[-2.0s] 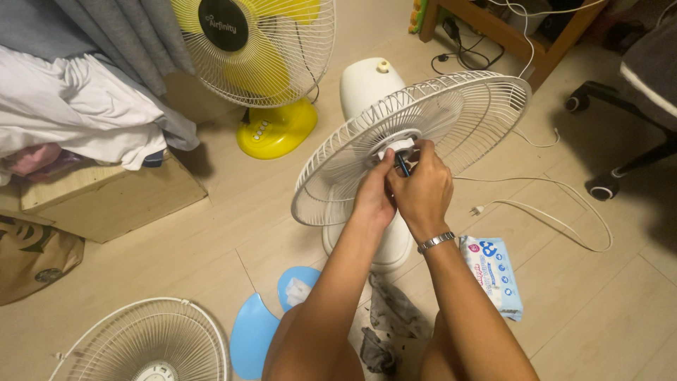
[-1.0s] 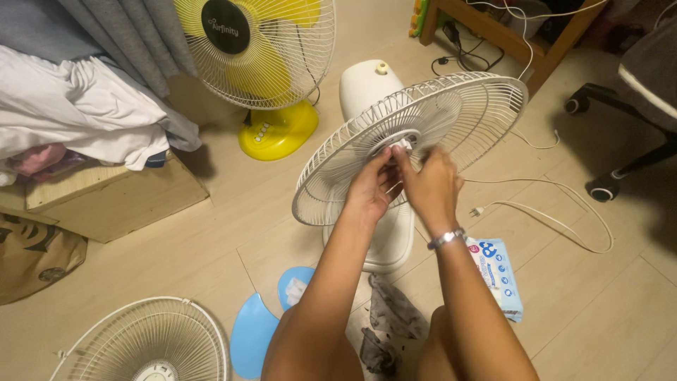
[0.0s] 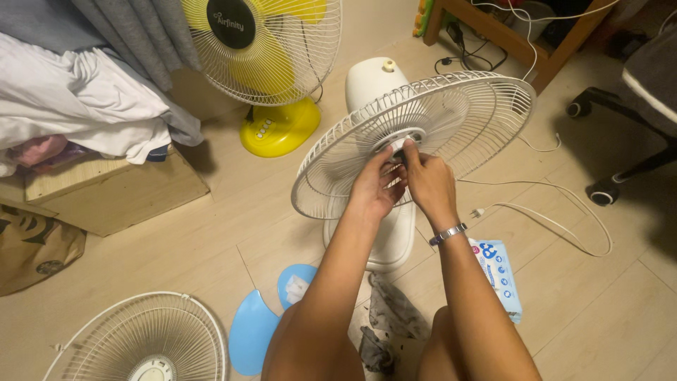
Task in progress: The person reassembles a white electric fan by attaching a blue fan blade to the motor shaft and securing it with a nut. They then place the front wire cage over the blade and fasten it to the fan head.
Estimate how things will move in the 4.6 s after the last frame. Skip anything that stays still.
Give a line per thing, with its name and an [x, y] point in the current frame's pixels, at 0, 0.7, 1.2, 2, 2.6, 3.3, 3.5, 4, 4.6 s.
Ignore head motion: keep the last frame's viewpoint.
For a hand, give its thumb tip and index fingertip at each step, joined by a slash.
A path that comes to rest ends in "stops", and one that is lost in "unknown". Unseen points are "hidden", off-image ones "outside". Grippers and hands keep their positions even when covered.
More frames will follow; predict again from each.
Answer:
left hand: [388, 150]/[394, 157] [387, 148]/[395, 153] [393, 153]/[399, 158] [385, 155]/[393, 162] [386, 154]/[392, 161] [374, 177]/[370, 173] [360, 197]/[362, 211] [347, 202]/[353, 203] [349, 201]/[360, 205]
right hand: [408, 140]/[406, 165] [396, 153]/[422, 154] [421, 146]/[425, 166] [423, 143]/[406, 160] [392, 169]/[418, 149] [423, 146]/[391, 176] [434, 141]/[420, 153] [427, 132]/[437, 135] [425, 130]/[435, 133]

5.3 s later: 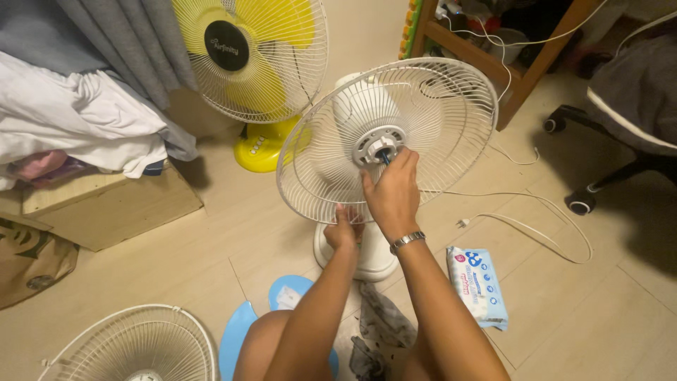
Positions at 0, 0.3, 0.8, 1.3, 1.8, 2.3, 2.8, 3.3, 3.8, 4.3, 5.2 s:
right hand: [367, 173]/[399, 152] [367, 163]/[395, 147] [361, 159]/[393, 150] [385, 147]/[387, 165] [358, 163]/[394, 160] [373, 151]/[384, 174] [358, 172]/[396, 155] [374, 156]/[383, 172] [361, 166]/[401, 156] [375, 174]/[406, 150] [381, 174]/[382, 162]

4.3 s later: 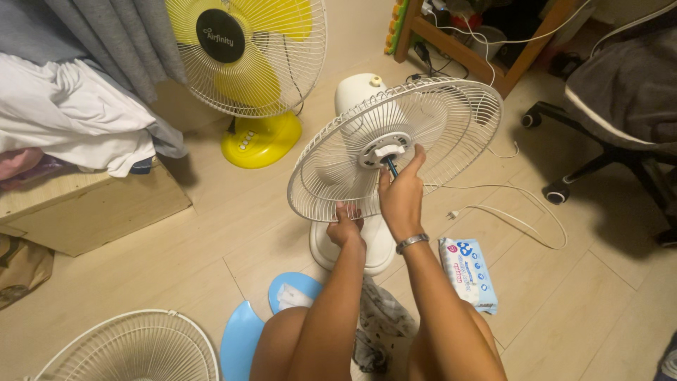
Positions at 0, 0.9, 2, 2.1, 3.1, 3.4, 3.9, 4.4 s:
left hand: [339, 201]/[350, 206] [338, 201]/[349, 206] [338, 201]/[349, 206] [338, 201]/[349, 207] [337, 202]/[348, 207] [338, 202]/[347, 207] [339, 200]/[348, 209] [393, 277]/[389, 269]
right hand: [386, 170]/[416, 146] [390, 170]/[392, 158] [394, 181]/[410, 156] [393, 180]/[404, 156] [385, 173]/[401, 148] [407, 161]/[412, 154] [476, 156]/[447, 165] [436, 294]/[427, 289]

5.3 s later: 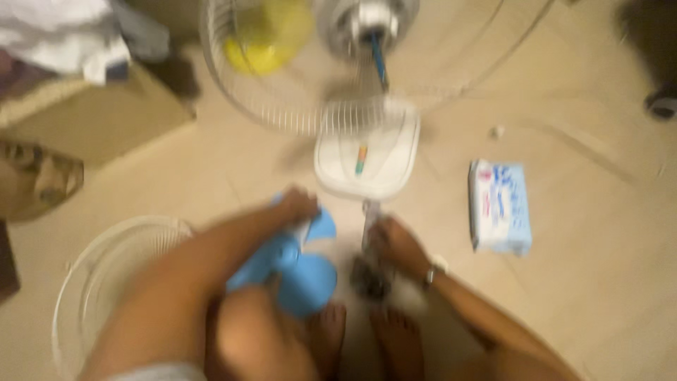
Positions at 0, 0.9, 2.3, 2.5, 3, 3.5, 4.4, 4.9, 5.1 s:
white plastic lock nut: [373, 21] [373, 21] [373, 21] [373, 21] [373, 21] [373, 21] [373, 21] [373, 21] [335, 28]
white wet wipe: [300, 228] [300, 228] [373, 74] [402, 69] [329, 80] [399, 172] [337, 185] [277, 239] hidden
left hand: [308, 215]/[307, 213] [324, 217]/[324, 217] [375, 205]/[386, 211] [376, 208]/[388, 214] [385, 210]/[396, 216] [380, 199]/[390, 203] [335, 187]/[332, 174] [322, 131]/[333, 138] [312, 68]/[340, 70]
right hand: [373, 238]/[374, 234] [379, 246]/[381, 241] [358, 55]/[349, 69] [398, 63]/[386, 71] [322, 69]/[352, 80] [406, 167]/[414, 178] [376, 163]/[364, 155] [361, 83]/[369, 65] [318, 67]/[348, 9]

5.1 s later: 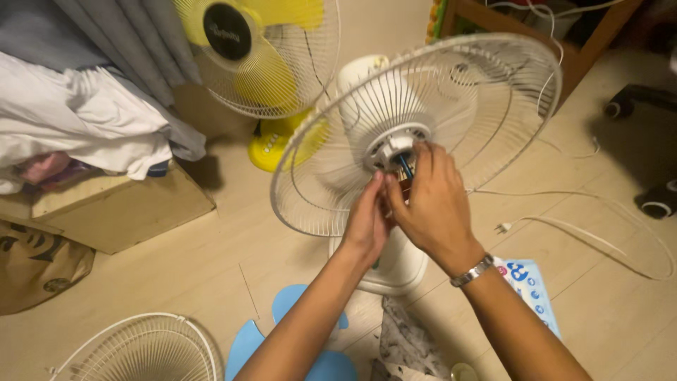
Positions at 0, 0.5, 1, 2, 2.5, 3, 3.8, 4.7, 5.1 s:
white electric fan with rear wire cage: [391, 127] [391, 137] [392, 128] [391, 135] [393, 139] [391, 144] [394, 133] [391, 141] [391, 142]
white plastic lock nut: [398, 148] [395, 155] [396, 151] [392, 157] [393, 161] [391, 164] [397, 156] [396, 160] [395, 163]
left hand: [377, 175]/[397, 176] [383, 156]/[409, 164] [386, 150]/[404, 161] [405, 145]/[411, 151] [403, 174]/[416, 176] [398, 179]/[409, 179] [380, 160]/[404, 176] [371, 162]/[388, 183] [373, 167]/[387, 185]
right hand: [392, 180]/[418, 142] [393, 182]/[408, 168] [388, 179]/[423, 149] [404, 168]/[409, 165] [408, 151]/[406, 179] [405, 160]/[408, 171] [419, 152]/[409, 180] [415, 156]/[394, 185] [395, 174]/[394, 185]

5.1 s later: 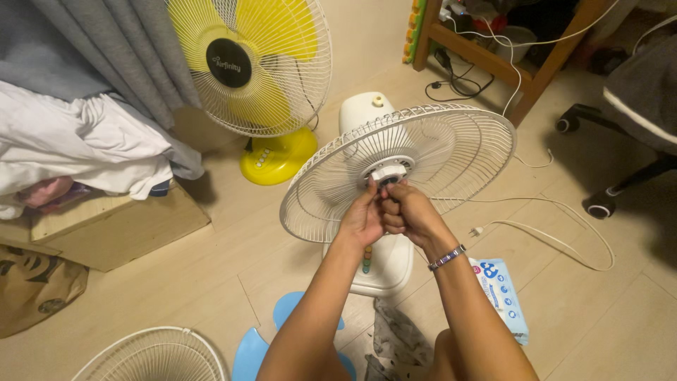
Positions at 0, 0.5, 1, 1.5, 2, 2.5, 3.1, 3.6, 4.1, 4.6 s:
left hand: [370, 178]/[383, 194] [374, 179]/[396, 184] [374, 178]/[389, 186] [379, 175]/[385, 182] [377, 172]/[388, 188] [375, 175]/[383, 186] [381, 174]/[386, 194] [379, 174]/[396, 183] [380, 176]/[382, 186] [381, 176]/[383, 183]
right hand: [391, 185]/[390, 195] [411, 166]/[405, 196] [410, 170]/[394, 189] [409, 176]/[394, 188] [410, 171]/[400, 182] [410, 172]/[391, 190] [410, 171]/[402, 188] [409, 172]/[404, 191] [412, 173]/[407, 192] [410, 174]/[413, 195]

